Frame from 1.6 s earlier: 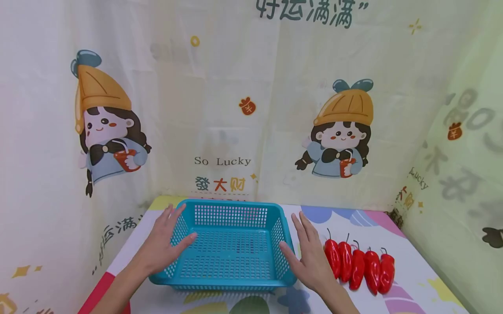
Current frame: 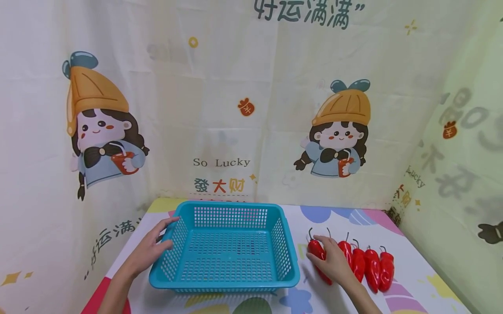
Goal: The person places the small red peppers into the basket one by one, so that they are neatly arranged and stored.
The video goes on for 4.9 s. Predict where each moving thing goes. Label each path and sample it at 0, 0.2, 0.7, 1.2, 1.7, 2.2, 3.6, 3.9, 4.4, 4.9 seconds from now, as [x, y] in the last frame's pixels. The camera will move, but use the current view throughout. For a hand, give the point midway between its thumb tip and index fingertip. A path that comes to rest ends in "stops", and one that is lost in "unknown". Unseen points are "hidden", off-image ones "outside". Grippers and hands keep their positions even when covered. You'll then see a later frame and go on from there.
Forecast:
small red pepper: [318, 258] [319, 258] [318, 259] [318, 260] [317, 259] [317, 253] [293, 231] [283, 230] [268, 232] [255, 235]
right hand: [312, 250] [311, 254] [311, 256] [310, 255] [311, 254] [313, 246] [287, 221] [277, 220] [263, 221] [250, 223]

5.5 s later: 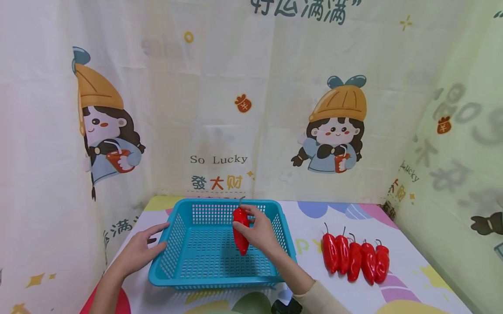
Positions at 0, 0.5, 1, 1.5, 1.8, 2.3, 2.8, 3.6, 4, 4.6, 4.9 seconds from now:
small red pepper: [240, 230] [233, 233] [228, 232] [220, 233] [212, 237] [205, 241] [197, 258] stops
right hand: [237, 219] [229, 220] [223, 219] [214, 222] [206, 226] [199, 231] [201, 230] [213, 224] [220, 225] [232, 227] [246, 223]

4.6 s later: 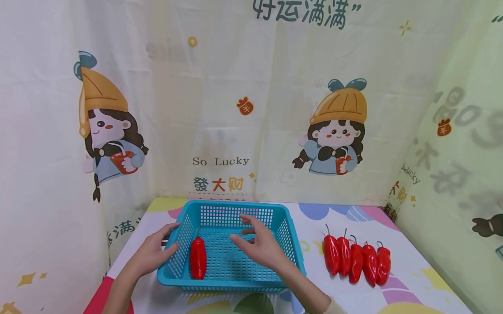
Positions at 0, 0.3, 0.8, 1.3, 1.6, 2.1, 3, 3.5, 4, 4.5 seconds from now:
right hand: [235, 227] [248, 224] [271, 221] [287, 221] [296, 222] [309, 224] [320, 231] [324, 238] [326, 243] [324, 247]

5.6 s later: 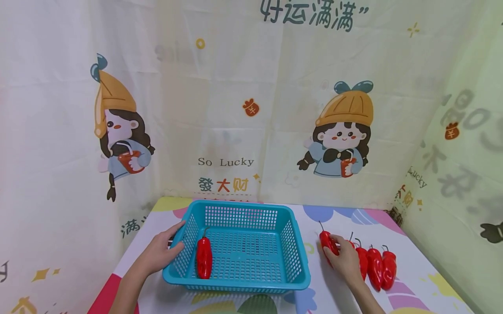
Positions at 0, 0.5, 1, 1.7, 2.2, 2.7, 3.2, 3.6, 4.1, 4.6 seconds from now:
small red pepper: [329, 247] [328, 238] [323, 233] [309, 223] [297, 219] [289, 221] [280, 225] [271, 229] [260, 236] [252, 242]
right hand: [329, 247] [330, 238] [324, 231] [310, 220] [297, 217] [289, 218] [280, 222] [271, 225] [259, 232] [248, 236]

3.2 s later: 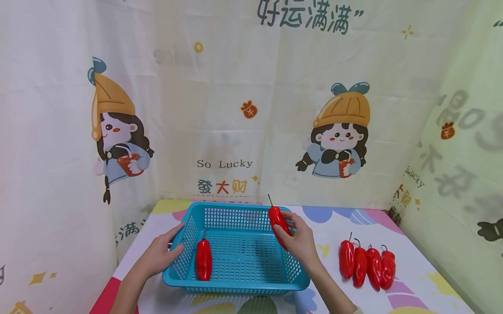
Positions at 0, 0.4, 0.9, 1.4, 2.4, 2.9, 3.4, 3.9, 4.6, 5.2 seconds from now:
small red pepper: [279, 226] [270, 230] [260, 237] [251, 243] [234, 247] [225, 255] stops
right hand: [279, 223] [270, 226] [259, 233] [248, 237] [229, 244] [225, 244] [226, 242] [232, 237] [253, 234] [269, 233]

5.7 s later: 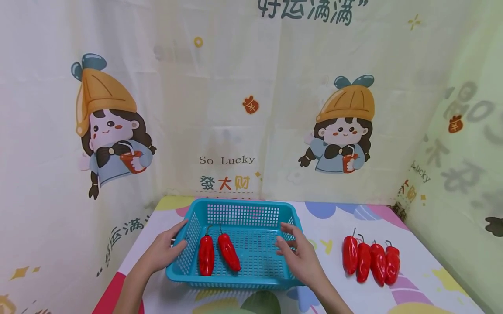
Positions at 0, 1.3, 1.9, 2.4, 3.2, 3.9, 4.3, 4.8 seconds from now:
right hand: [277, 232] [297, 234] [314, 234] [325, 237] [341, 240] [350, 244] stops

